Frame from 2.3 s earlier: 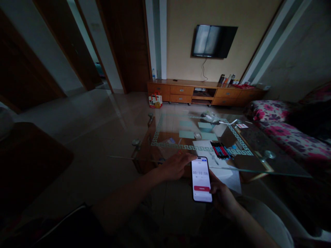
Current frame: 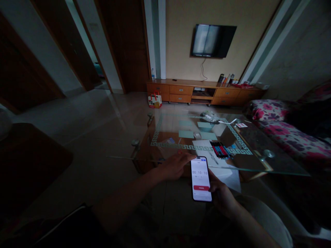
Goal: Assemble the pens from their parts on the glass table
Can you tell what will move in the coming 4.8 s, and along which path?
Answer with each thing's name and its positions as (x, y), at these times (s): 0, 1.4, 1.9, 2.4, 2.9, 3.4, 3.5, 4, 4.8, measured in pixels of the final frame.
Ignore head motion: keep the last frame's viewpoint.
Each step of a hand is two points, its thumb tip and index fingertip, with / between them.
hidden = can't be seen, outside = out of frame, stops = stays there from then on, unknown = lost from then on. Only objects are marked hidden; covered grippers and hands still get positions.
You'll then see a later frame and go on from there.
bunch of colored pens: (219, 149) (219, 149) (219, 149) (219, 149) (217, 145) (218, 143) (216, 143) (202, 137) (184, 138)
left hand: (182, 167)/(197, 158) (163, 162)/(169, 150) (166, 155)/(165, 143) (172, 143)/(171, 137) (172, 142)/(173, 136) (177, 140)/(177, 138) (178, 141)/(178, 139) (198, 149)/(197, 144) (184, 147)/(184, 141)

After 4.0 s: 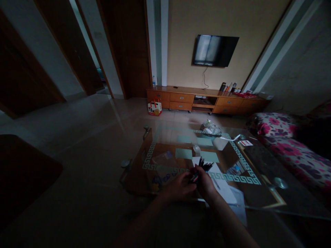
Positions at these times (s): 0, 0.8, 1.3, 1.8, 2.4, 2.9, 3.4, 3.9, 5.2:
bunch of colored pens: (201, 170) (179, 169) (137, 160) (139, 159) (138, 161) (136, 162) (139, 164) stops
left hand: (195, 187)/(194, 175) (179, 179)/(179, 170) (136, 167)/(134, 163) (140, 165)/(132, 161) (141, 163)/(131, 161) (151, 160)/(152, 158) (175, 177)/(175, 174) (178, 177)/(178, 171) (175, 169)/(173, 181)
right hand: (195, 165)/(191, 169) (181, 178)/(180, 176) (184, 185)/(181, 184) (182, 187)/(180, 185) (181, 188)/(179, 186) (193, 178)/(192, 176) (196, 173)/(193, 179) (196, 172)/(196, 184) (196, 174)/(197, 187)

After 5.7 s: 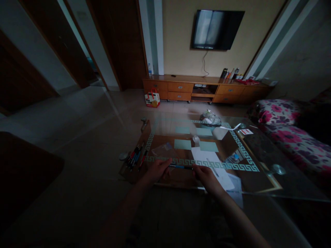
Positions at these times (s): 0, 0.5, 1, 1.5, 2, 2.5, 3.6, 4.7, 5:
blue and black pen: (180, 166) (177, 167) (177, 168) (177, 173) (178, 173) (178, 174) hidden (177, 173) (179, 173)
left hand: (171, 158)/(167, 174) (169, 158)/(165, 174) (173, 163)/(171, 170) (177, 176)/(180, 173) stops
right hand: (194, 164)/(194, 176) (191, 167)/(191, 177) (189, 169)/(189, 174) (185, 174)/(184, 176) (188, 169)/(188, 179) (186, 174)/(186, 175) (200, 168)/(200, 169) (205, 168)/(203, 165) (194, 169)/(193, 167)

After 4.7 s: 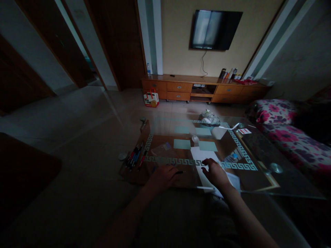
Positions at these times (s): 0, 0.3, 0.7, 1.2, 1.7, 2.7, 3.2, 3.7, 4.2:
blue and black pen: (177, 172) (179, 172) (183, 173) (185, 174) (182, 174) stops
right hand: (205, 168)/(203, 164) (194, 168)/(193, 167) (187, 172)/(185, 169) (188, 167)/(188, 177) (184, 170)/(184, 184) (184, 173)/(183, 182) (184, 174)/(183, 183) (185, 175)/(185, 183) (184, 176)/(181, 176)

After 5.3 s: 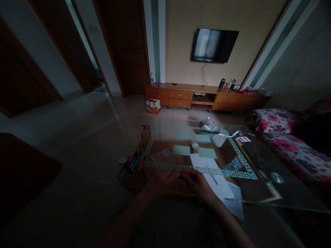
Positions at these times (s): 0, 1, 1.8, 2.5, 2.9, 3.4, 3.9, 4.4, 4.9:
black pen cap: hidden (199, 164) (199, 171) (199, 172) (200, 170) (200, 173) stops
right hand: (184, 176)/(182, 173) (203, 164)/(203, 164) (202, 173)/(198, 169) (202, 174)/(198, 170) (199, 170)/(197, 164) (184, 177)/(179, 178) (186, 176)/(184, 182) (189, 173)/(188, 180) (185, 178)/(184, 189)

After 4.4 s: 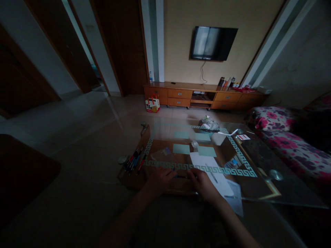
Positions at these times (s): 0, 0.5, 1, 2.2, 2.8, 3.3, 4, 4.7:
black pen cap: (197, 173) (199, 172) (198, 172) (198, 171) (198, 171) (190, 174) hidden hidden
right hand: (189, 171)/(188, 179) (184, 176)/(183, 187) (185, 179)/(185, 189) (184, 178)/(184, 181) (186, 173)/(185, 183) (185, 177)/(184, 176) (186, 173)/(185, 179) (188, 171)/(187, 172)

